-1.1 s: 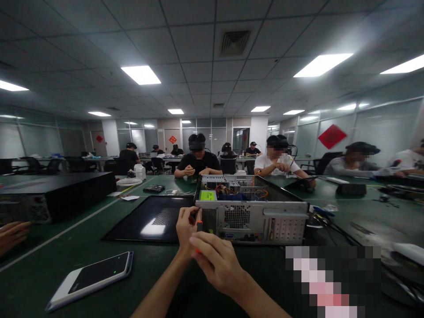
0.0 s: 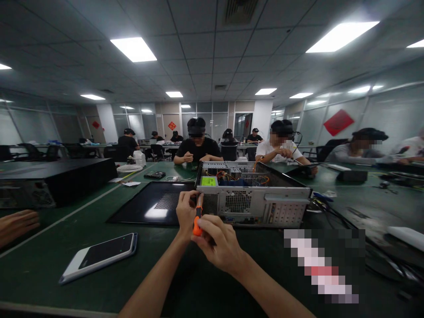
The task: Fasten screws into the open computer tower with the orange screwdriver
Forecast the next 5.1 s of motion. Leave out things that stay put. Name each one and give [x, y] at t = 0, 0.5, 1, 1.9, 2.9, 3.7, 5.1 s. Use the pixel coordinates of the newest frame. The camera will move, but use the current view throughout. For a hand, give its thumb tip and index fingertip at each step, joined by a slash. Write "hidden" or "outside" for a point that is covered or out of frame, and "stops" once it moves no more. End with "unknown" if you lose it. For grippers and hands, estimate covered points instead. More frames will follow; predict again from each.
right hand: [198, 236]/[195, 223] [202, 235]/[189, 227] [201, 233]/[198, 223] [198, 238]/[190, 227] [197, 238]/[194, 223] [200, 240]/[189, 230] [196, 239]/[188, 229]

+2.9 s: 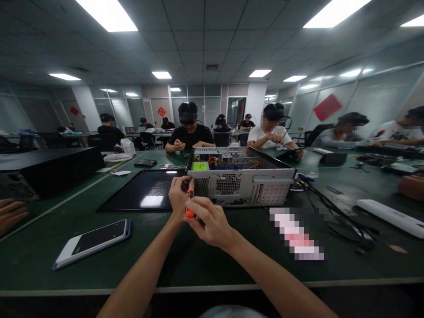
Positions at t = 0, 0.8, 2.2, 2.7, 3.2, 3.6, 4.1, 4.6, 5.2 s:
orange and black screwdriver: [189, 200] [190, 195] [187, 197] [188, 196] [190, 197] [192, 202] [181, 205] [185, 201] [186, 200]
right hand: [189, 218]/[185, 205] [192, 220]/[181, 211] [187, 218]/[180, 210] [188, 217]/[180, 209] [189, 215]/[186, 207] [184, 218]/[190, 209] [176, 218]/[174, 208] [169, 213]/[187, 203] [172, 207]/[190, 201]

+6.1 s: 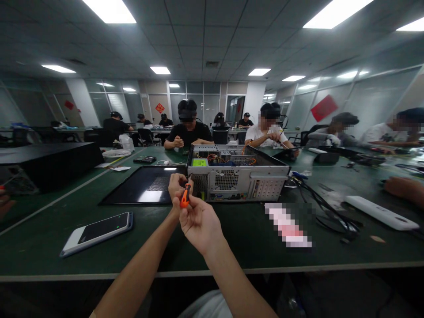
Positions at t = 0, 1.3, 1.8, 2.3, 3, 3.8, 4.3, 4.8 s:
right hand: [189, 197]/[182, 190] [195, 205]/[194, 189] [186, 202]/[200, 204] [187, 196]/[191, 205] [193, 194]/[182, 198] [189, 204]/[176, 192] [187, 205]/[176, 196] [190, 203]/[183, 192]

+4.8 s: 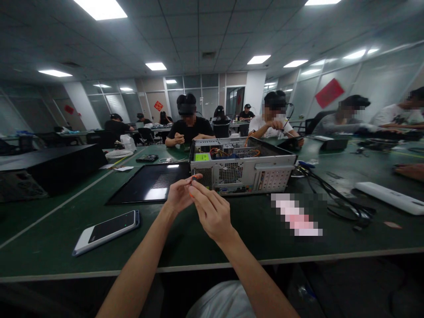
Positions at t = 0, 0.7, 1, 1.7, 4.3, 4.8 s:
orange and black screwdriver: [192, 183] [193, 187] [192, 189] [190, 187] [207, 198] [210, 198]
left hand: [190, 180]/[198, 176] [191, 179]/[201, 175] [192, 177]/[200, 175] [189, 172]/[200, 175] [206, 193]/[209, 190] [207, 194]/[210, 188]

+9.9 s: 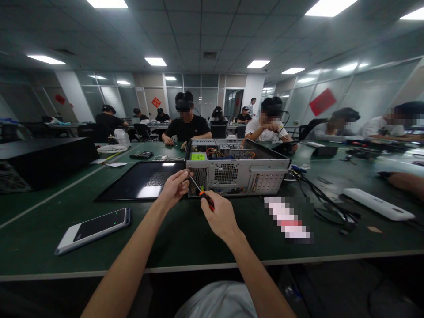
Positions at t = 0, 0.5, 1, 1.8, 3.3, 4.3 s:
orange and black screwdriver: [203, 194] [204, 196] [188, 216] [186, 221] stops
small metal screw: [189, 173] [188, 177] [183, 190] [190, 199] hidden hidden
left hand: [190, 174]/[189, 172] [186, 174]/[187, 173] [183, 185]/[182, 188] [193, 199]/[191, 201] [190, 209]/[194, 209] [187, 213]/[193, 211]
right hand: [204, 198]/[202, 198] [204, 199]/[203, 195] [180, 237]/[182, 221] [176, 244]/[176, 226] [177, 232]/[179, 224] [177, 237]/[175, 225]

